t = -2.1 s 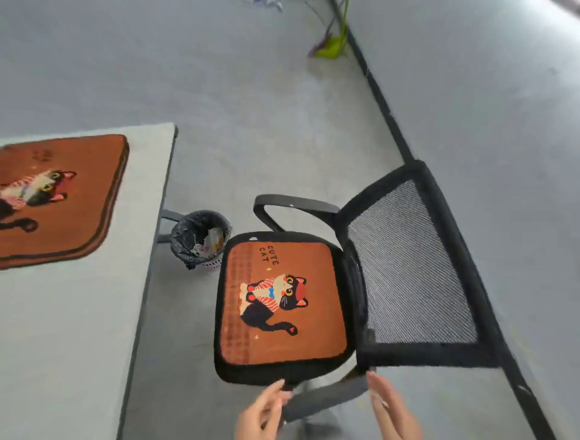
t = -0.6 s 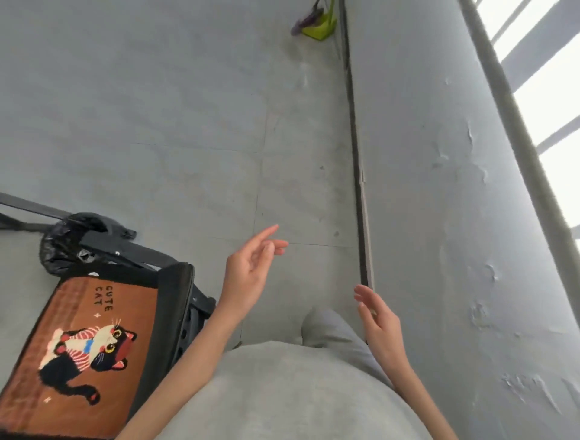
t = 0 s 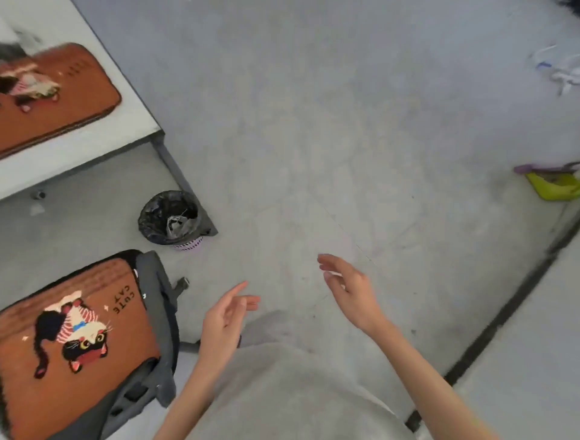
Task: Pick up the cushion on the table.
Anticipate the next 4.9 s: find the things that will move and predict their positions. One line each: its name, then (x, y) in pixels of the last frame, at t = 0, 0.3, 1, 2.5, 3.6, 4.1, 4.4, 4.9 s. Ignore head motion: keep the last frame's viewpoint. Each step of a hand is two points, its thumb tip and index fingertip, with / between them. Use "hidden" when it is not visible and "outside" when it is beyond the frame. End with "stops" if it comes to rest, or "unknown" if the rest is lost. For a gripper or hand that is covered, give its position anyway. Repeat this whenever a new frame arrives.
orange cat-print cushion: (45, 95) (45, 95) (45, 95) (41, 91) outside outside outside outside
left hand: (246, 297)/(251, 282) (227, 206)/(229, 195) (176, 62)/(174, 59) (26, 92)/(28, 104) outside outside outside outside
right hand: (328, 271)/(318, 257) (299, 172)/(290, 164) (228, 50)/(219, 48) (25, 52)/(12, 49) outside outside outside outside

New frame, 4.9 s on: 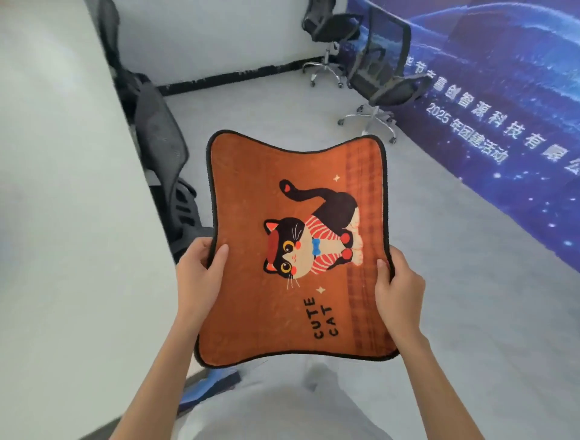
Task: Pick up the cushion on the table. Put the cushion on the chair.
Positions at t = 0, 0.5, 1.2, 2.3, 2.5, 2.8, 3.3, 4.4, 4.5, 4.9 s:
orange cat-print cushion: (299, 249) (142, 233) (81, 304) (82, 318) stops
black mesh office chair: (170, 172) (170, 172) (170, 172) (152, 124) (161, 128) (177, 137) (217, 152) (257, 169) stops
left hand: (224, 243)/(226, 247) (66, 291)/(72, 292) (60, 373)/(51, 387) (177, 170)/(162, 160) (183, 176)/(170, 168) (201, 176)/(189, 164) (249, 173)/(241, 159) (303, 165)/(292, 151) (304, 163)/(292, 151) (252, 159)/(244, 156)
right hand: (382, 258)/(382, 245) (198, 173)/(190, 164) (44, 233)/(28, 236) (172, 132)/(173, 133) (170, 137)/(170, 135) (187, 133)/(187, 134) (238, 125)/(238, 124) (294, 117)/(294, 119) (293, 115)/(291, 122) (261, 120)/(251, 113)

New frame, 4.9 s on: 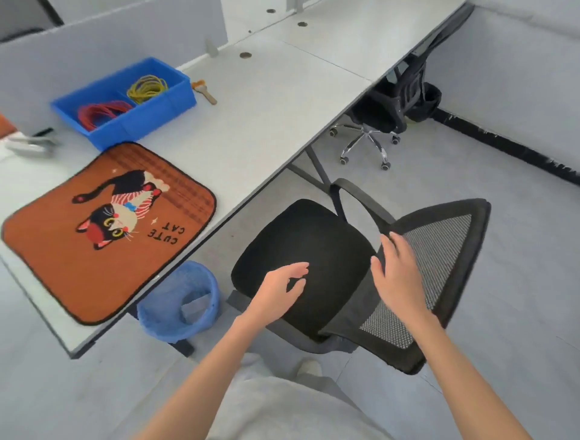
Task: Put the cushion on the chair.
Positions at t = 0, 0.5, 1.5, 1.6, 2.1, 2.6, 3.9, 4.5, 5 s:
orange cat-print cushion: (113, 227) (113, 227) (204, 223) (235, 228) (304, 242) (302, 256) (303, 245) (306, 256) (307, 258)
left hand: (305, 277)/(309, 263) (53, 271)/(45, 264) (126, 201)/(128, 206) (162, 203)/(164, 211) (270, 242)/(269, 242) (266, 267)/(265, 266) (281, 284)/(282, 288) (257, 251)/(252, 241) (256, 260)/(253, 245)
right hand: (373, 255)/(381, 234) (162, 200)/(164, 185) (264, 207)/(267, 207) (297, 219)/(298, 220) (339, 217)/(342, 213) (315, 280)/(324, 270) (334, 224)/(335, 209) (324, 294)/(346, 288) (328, 298)/(348, 293)

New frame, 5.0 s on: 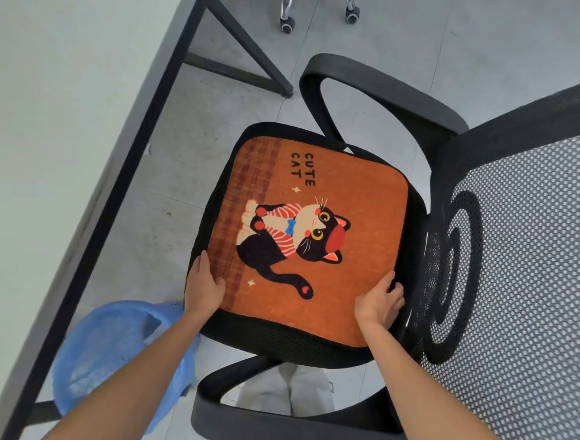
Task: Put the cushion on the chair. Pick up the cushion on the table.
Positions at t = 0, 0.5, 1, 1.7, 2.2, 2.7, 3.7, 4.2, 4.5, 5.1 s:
orange cat-print cushion: (306, 238) (284, 246) stops
left hand: (218, 276)/(202, 250) (242, 385)/(256, 342) unknown
right hand: (364, 295)/(394, 274) (346, 329)/(367, 275) outside unknown

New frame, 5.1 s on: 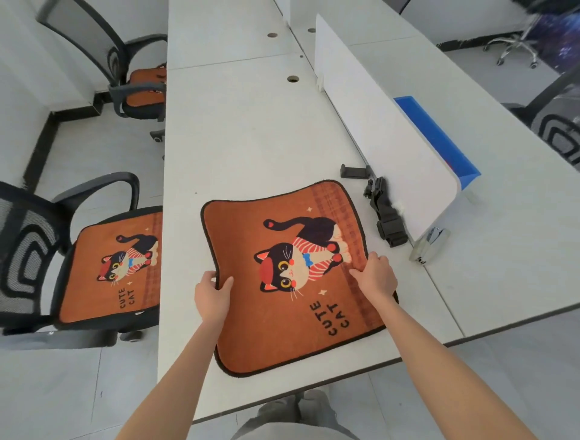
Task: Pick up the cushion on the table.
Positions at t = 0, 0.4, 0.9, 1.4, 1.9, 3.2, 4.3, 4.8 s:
orange cat-print cushion: (295, 272) (325, 306) (517, 428) outside outside outside (515, 6) (434, 7)
left hand: (231, 276)/(219, 273) (267, 295)/(268, 291) (460, 375)/(464, 380) outside outside outside outside outside
right hand: (353, 267)/(367, 261) (379, 335)/(385, 319) outside outside outside outside outside outside

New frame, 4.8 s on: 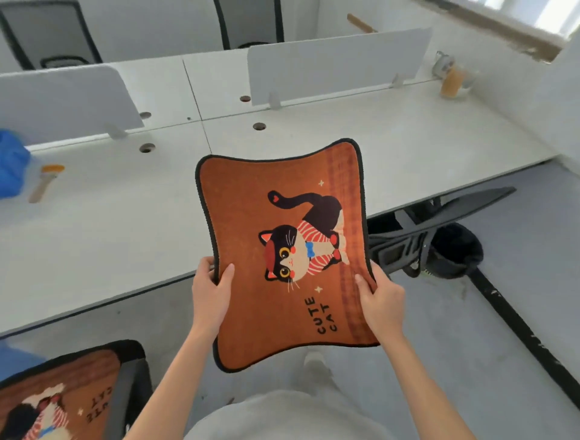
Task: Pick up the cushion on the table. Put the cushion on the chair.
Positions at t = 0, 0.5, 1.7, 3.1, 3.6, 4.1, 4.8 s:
orange cat-print cushion: (288, 254) (262, 181) (259, 188) (259, 188) (259, 188) (259, 188) (263, 196)
black mesh office chair: (417, 234) (417, 234) (417, 234) (479, 302) (500, 311) (386, 202) (386, 202)
left hand: (231, 260)/(227, 262) (209, 173)/(210, 172) (342, 202)/(348, 201) (467, 362)/(477, 351) (480, 369)/(496, 356) (367, 240)/(371, 230) (211, 196)/(197, 191)
right hand: (360, 272)/(363, 256) (310, 158)/(310, 151) (470, 198)/(486, 197) (566, 330)/(567, 329) outside (441, 241)/(450, 228) (302, 181)/(311, 164)

